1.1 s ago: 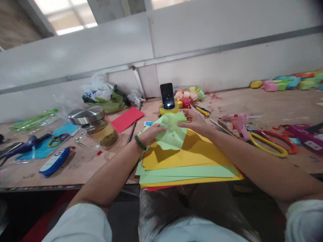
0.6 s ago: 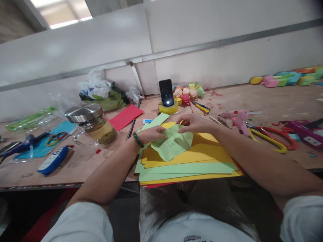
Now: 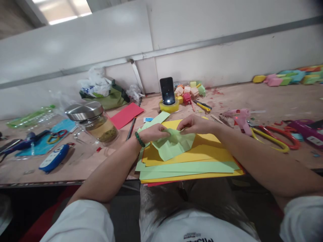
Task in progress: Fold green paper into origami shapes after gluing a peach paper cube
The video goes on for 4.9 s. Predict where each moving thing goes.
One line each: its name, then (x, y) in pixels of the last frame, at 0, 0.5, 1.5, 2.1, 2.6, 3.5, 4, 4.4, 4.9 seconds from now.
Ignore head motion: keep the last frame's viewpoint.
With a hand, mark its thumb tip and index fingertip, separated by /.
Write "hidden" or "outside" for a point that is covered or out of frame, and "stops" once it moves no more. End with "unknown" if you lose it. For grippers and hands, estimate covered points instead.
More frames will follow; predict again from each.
creased light green origami paper: (174, 143) (174, 145) (176, 144) (176, 143) (177, 139) (183, 135) stops
left hand: (170, 137)/(169, 140) (171, 136)/(170, 140) (172, 137)/(170, 137) (173, 137)/(175, 136) (174, 133)/(176, 129) (178, 129)/(171, 131) (179, 130)/(173, 132) (178, 129)/(177, 129) (175, 126)/(175, 127)
right hand: (181, 134)/(178, 133) (181, 127)/(173, 127) (179, 129)/(170, 118) (174, 128)/(169, 116) (174, 126)/(175, 128) (173, 123)/(180, 124) (174, 123)/(178, 127) (176, 122)/(179, 127) (174, 125)/(176, 125)

